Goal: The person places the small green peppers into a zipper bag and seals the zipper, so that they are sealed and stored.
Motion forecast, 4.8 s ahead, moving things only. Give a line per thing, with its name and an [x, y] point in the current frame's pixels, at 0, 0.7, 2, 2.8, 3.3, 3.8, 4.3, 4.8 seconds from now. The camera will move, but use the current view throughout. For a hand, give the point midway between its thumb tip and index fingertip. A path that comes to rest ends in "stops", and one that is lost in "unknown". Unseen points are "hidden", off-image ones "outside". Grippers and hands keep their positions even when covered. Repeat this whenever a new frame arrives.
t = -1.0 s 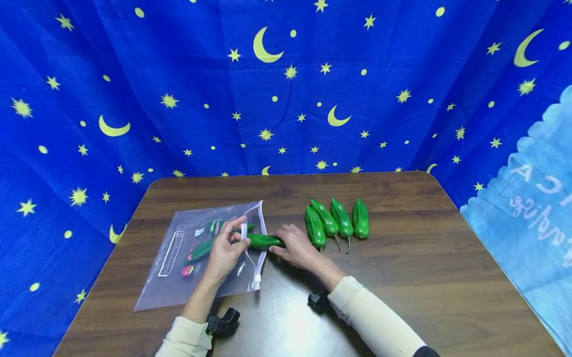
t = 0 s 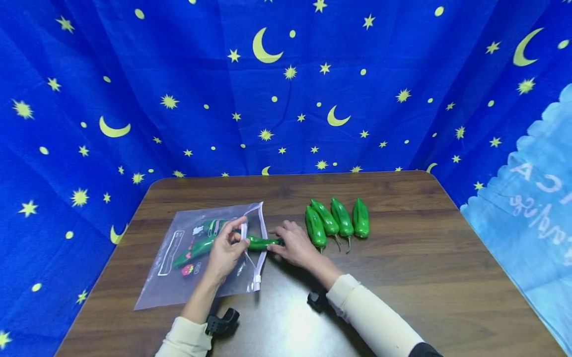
green pepper: [360, 219] [360, 219] [360, 216] [359, 216] [362, 213] [345, 212] [319, 226] [307, 242]
right hand: [267, 240] [321, 223] [361, 219] [364, 223] [368, 217] [352, 218] [328, 230] [317, 242]

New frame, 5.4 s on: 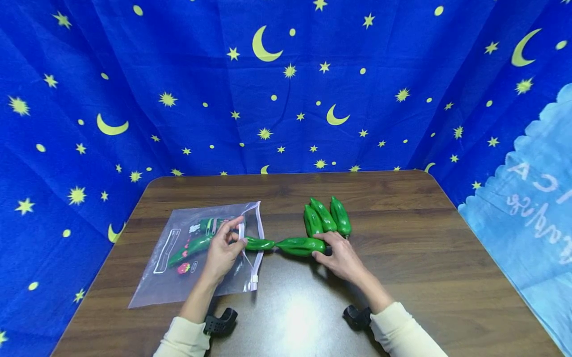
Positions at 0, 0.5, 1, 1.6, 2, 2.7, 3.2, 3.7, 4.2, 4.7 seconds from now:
green pepper: [301, 246] [290, 244] [281, 245] [269, 243] [257, 241] [248, 237] stops
right hand: [311, 245] [300, 243] [289, 243] [274, 243] [262, 242] [252, 237] [282, 226] [319, 217] [337, 217] [343, 222]

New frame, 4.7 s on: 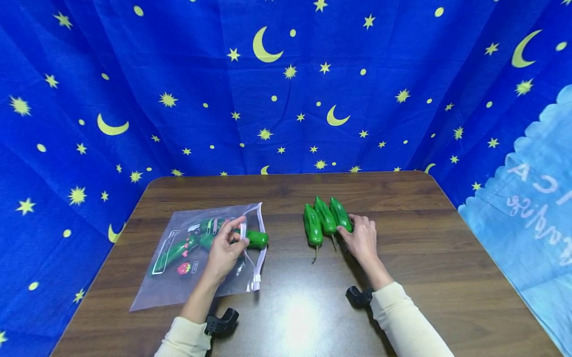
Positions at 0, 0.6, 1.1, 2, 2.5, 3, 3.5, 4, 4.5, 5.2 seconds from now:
green pepper: [341, 215] [343, 218] [344, 218] [319, 228] [302, 240] [289, 243] [277, 241] [267, 241] [257, 242] [250, 246]
right hand: [343, 222] [348, 224] [351, 224] [328, 234] [313, 242] [301, 244] [289, 242] [276, 241] [264, 242] [250, 246]

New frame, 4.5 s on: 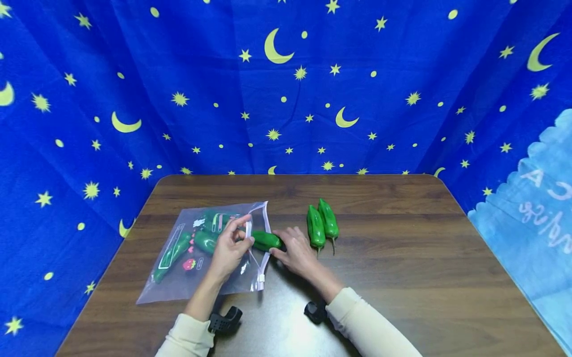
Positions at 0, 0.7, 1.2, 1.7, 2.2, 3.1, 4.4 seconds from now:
right hand: [270, 241] [256, 245] [281, 235] [316, 220] [327, 220] [335, 226] [339, 221]

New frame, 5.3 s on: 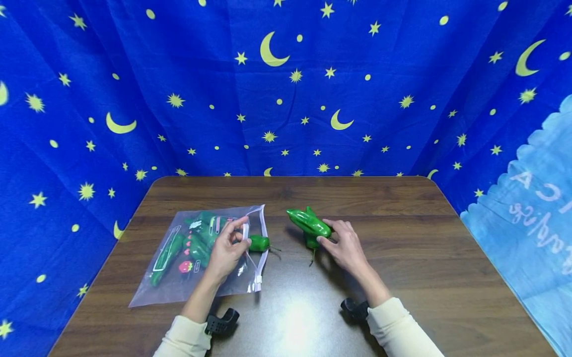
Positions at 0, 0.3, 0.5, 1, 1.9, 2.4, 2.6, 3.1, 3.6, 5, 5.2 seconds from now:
green pepper: [309, 223] [304, 230] [302, 234] [298, 239] [290, 245] [281, 245] [278, 244] [272, 245] [267, 243] [258, 238] [256, 238]
right hand: [319, 230] [315, 235] [313, 238] [309, 244] [300, 245] [293, 246] [289, 245] [283, 245] [276, 244] [262, 240] [258, 241]

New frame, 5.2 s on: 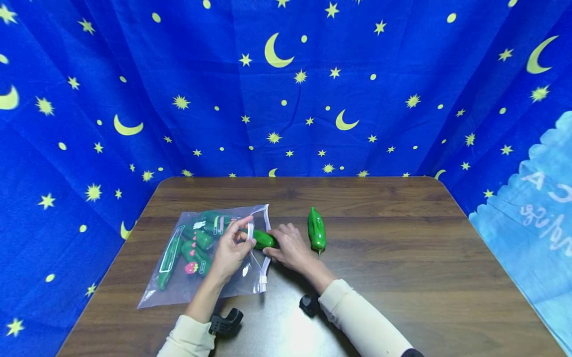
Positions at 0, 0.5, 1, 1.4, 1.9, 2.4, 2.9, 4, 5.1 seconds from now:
green pepper: [316, 229] [316, 229] [316, 229] [316, 229] [316, 229] [315, 227] [315, 228] [322, 231] [311, 240]
right hand: [263, 242] [263, 242] [276, 236] [293, 229] [308, 227] [314, 230] [318, 233] [328, 232] [319, 238]

